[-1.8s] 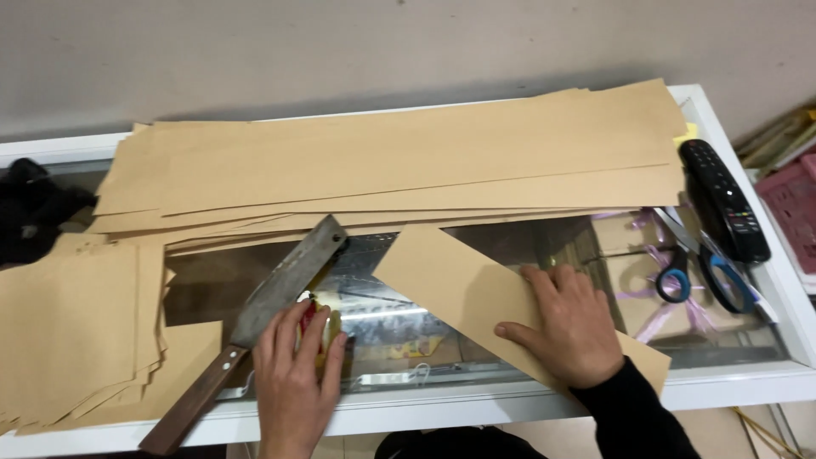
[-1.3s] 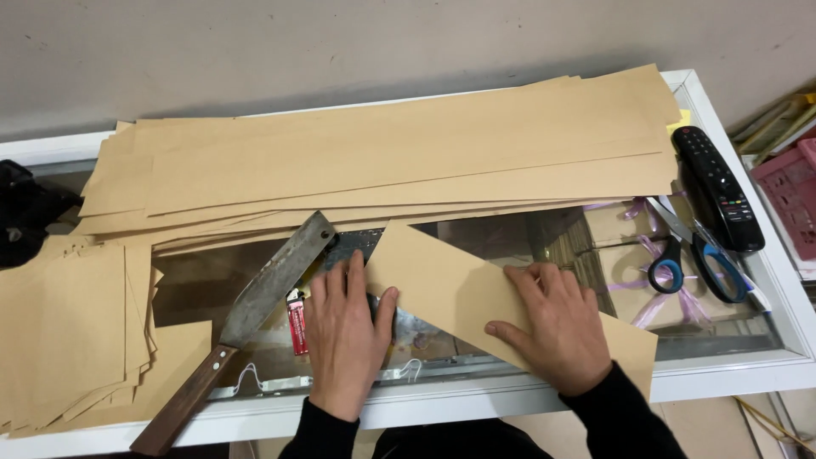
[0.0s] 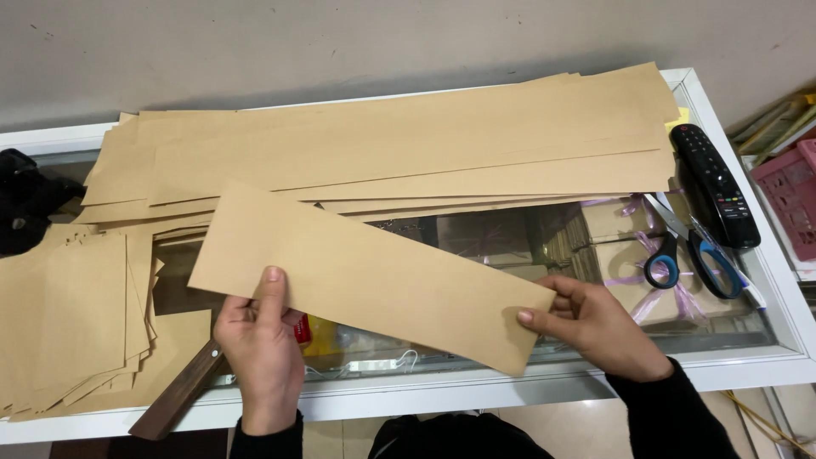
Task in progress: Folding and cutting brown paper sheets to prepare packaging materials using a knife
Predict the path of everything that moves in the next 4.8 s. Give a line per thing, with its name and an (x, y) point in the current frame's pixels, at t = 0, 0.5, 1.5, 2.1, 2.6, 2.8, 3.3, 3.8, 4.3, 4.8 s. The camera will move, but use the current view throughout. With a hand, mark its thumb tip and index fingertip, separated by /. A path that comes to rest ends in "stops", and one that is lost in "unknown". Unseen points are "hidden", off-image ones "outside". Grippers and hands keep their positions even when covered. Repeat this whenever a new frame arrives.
short brown paper sheet: (370, 278) (458, 299) (464, 297) (463, 300) stops
left hand: (272, 274)/(266, 309) (405, 328)/(415, 276) (458, 327)/(436, 273) (418, 324)/(410, 276) (419, 325)/(414, 276) (420, 326)/(415, 278) (420, 327)/(414, 278) (421, 327)/(414, 280) (419, 327)/(414, 281) (421, 334)/(415, 284)
right hand: (523, 318)/(518, 303) (523, 289)/(520, 303) stops

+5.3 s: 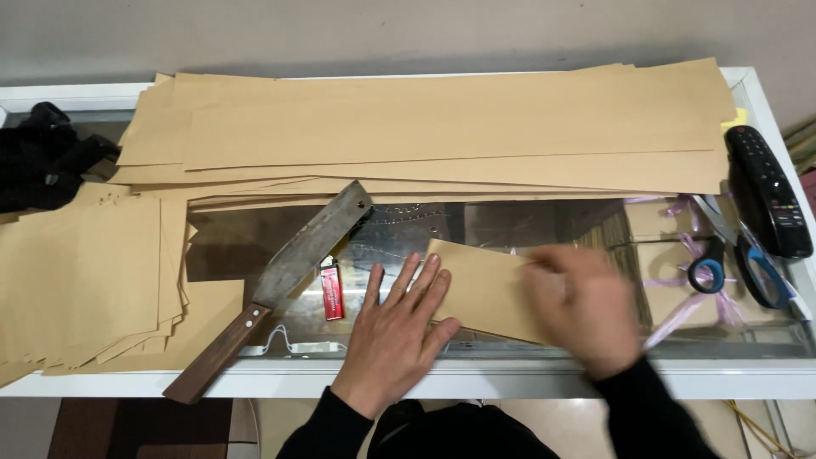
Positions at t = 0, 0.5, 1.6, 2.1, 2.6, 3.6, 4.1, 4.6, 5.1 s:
short brown paper sheet: (497, 291) (492, 294) (492, 293) (490, 290) (488, 293) (485, 295) (496, 290) (495, 312) (476, 381)
red lighter: (331, 289) (331, 289) (418, 272) (424, 229) (418, 250) (356, 312) (355, 314) (345, 335) (345, 335)
left hand: (460, 322)/(449, 271) (401, 304)/(391, 274) (418, 288)/(429, 270) (420, 243)/(427, 229) (419, 264)/(425, 245) (365, 329)/(359, 273) (351, 316)/(342, 282) (386, 335)/(360, 284) (426, 362)/(428, 368)
right hand: (529, 277)/(535, 255) (445, 297)/(457, 268) (435, 303)/(438, 283) (431, 302)/(437, 282) (433, 300)/(435, 284) (444, 311)/(447, 278) (504, 302)/(535, 247) (531, 321)/(532, 314) (493, 390)/(496, 398)

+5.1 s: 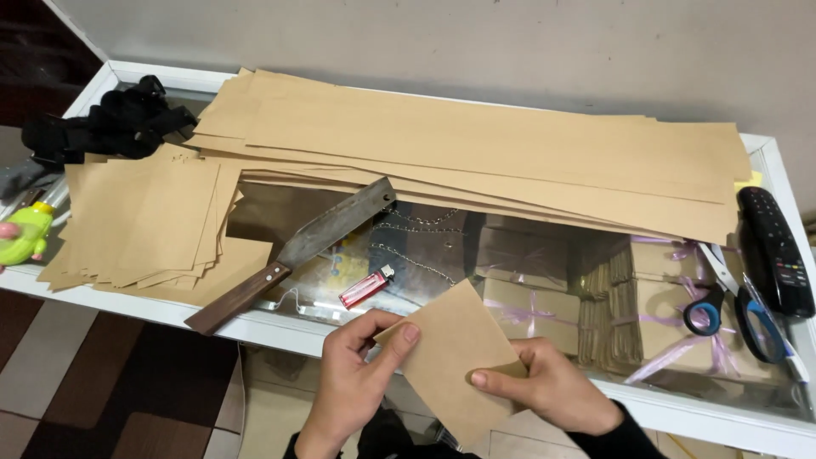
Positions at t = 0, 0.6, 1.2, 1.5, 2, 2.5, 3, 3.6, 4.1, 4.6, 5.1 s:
short brown paper sheet: (456, 362) (494, 310) (521, 302) (516, 303) (500, 303) (464, 311) (488, 314) (464, 319) (490, 324) (461, 326) (472, 336)
wooden-handled knife: (296, 254) (298, 251) (329, 278) (328, 282) (331, 284) (387, 276) (362, 281) (388, 288) (343, 287) (382, 287) (353, 290)
left hand: (413, 329)/(414, 339) (288, 284)/(271, 251) (316, 305)/(304, 274) (316, 309)/(301, 277) (322, 309)/(308, 280) (378, 300)/(360, 267) (352, 309)/(338, 272) (378, 310)/(364, 274) (329, 314)/(316, 275) (377, 310)/(362, 273) (341, 316)/(330, 275)
right hand: (471, 377)/(474, 389) (506, 319)/(489, 319) (527, 312)/(518, 315) (524, 313)/(515, 318) (506, 315)/(498, 320) (472, 325)/(464, 325) (496, 327)/(490, 332) (473, 331)/(466, 340) (498, 336)/(490, 349) (472, 338)/(465, 343) (482, 346)/(479, 360)

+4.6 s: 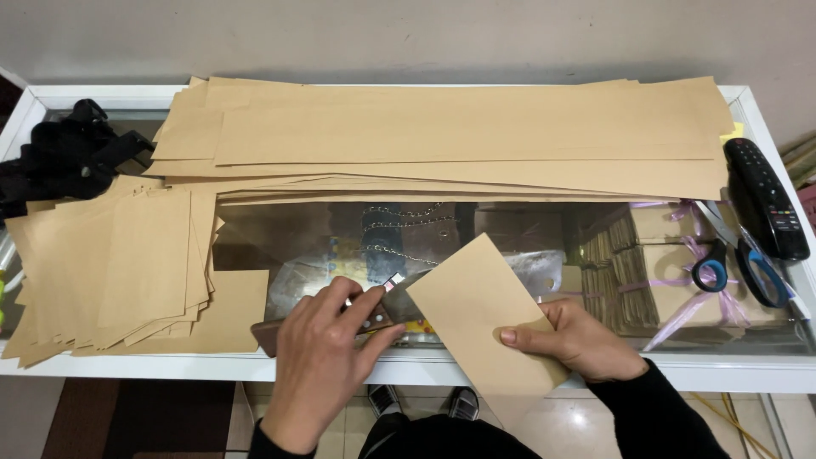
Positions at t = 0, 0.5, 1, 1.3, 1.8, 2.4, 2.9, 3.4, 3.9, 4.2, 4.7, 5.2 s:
short brown paper sheet: (488, 326) (502, 334) (490, 343) (493, 345) (492, 338) (434, 298) (284, 256) (127, 261) stops
wooden-handled knife: (403, 302) (372, 310) (393, 301) (359, 300) (275, 277) (292, 289) (217, 368) (217, 368) (271, 296) (235, 289) stops
long brown paper strip: (464, 134) (464, 134) (464, 134) (464, 134) (464, 134) (464, 134) (464, 134) (464, 134) (481, 139) (479, 146) (489, 148) (459, 172)
left hand: (403, 328)/(378, 291) (366, 341)/(345, 299) (387, 335)/(365, 294) (354, 330)/(331, 289) (277, 315)/(248, 285) (314, 319)/(284, 272) (228, 306)/(179, 258) (73, 297)/(26, 268) (253, 337)/(242, 298) (223, 335)/(209, 307) (297, 320)/(295, 292) (347, 290)/(353, 267)
right hand: (503, 336)/(493, 341) (513, 343)/(510, 356) (503, 354)/(493, 358) (507, 353)/(494, 356) (504, 347)/(495, 353) (444, 308)/(431, 315) (364, 286)/(346, 283) (340, 252)/(327, 250) (372, 172)/(373, 129) (369, 169)/(379, 163) (428, 157)/(445, 117) (435, 181)/(417, 156)

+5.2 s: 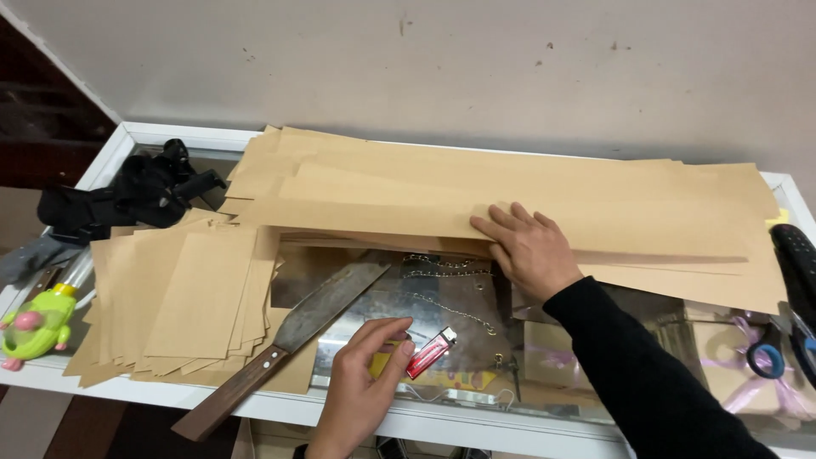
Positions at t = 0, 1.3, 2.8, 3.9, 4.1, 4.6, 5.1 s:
long brown paper strip: (504, 232) (298, 291) (508, 334) (511, 347) stops
left hand: (410, 346)/(413, 322) (175, 272)/(179, 292) (604, 386)/(611, 335) (633, 395)/(616, 353) stops
right hand: (490, 243)/(473, 218) (586, 396)/(594, 396) (675, 365)/(657, 376) (670, 372)/(670, 384) stops

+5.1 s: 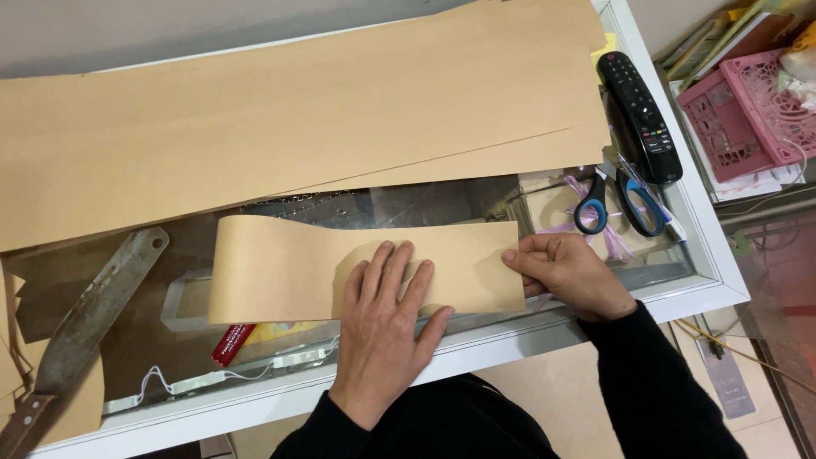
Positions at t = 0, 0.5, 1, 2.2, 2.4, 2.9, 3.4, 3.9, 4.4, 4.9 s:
red lighter: (233, 343) (233, 343) (233, 343) (233, 343) (233, 343) (231, 330) (275, 288) (299, 258) (291, 214) (303, 303)
long brown paper strip: (367, 270) (463, 269) (462, 271) (445, 275) (441, 276) (441, 269) (446, 269) stops
left hand: (451, 306)/(429, 266) (489, 316)/(482, 257) (399, 317)/(392, 258) (311, 321)/(312, 263) (311, 320)/(309, 261) (224, 341)/(196, 297) (261, 303)/(259, 276) (284, 274)/(286, 256) (276, 231)/(275, 207) (287, 320)/(288, 304)
right hand: (504, 255)/(507, 267) (596, 259)/(587, 270) (594, 257)/(601, 270) (480, 257)/(481, 244) (336, 295)/(325, 265) (316, 302)/(316, 254) stops

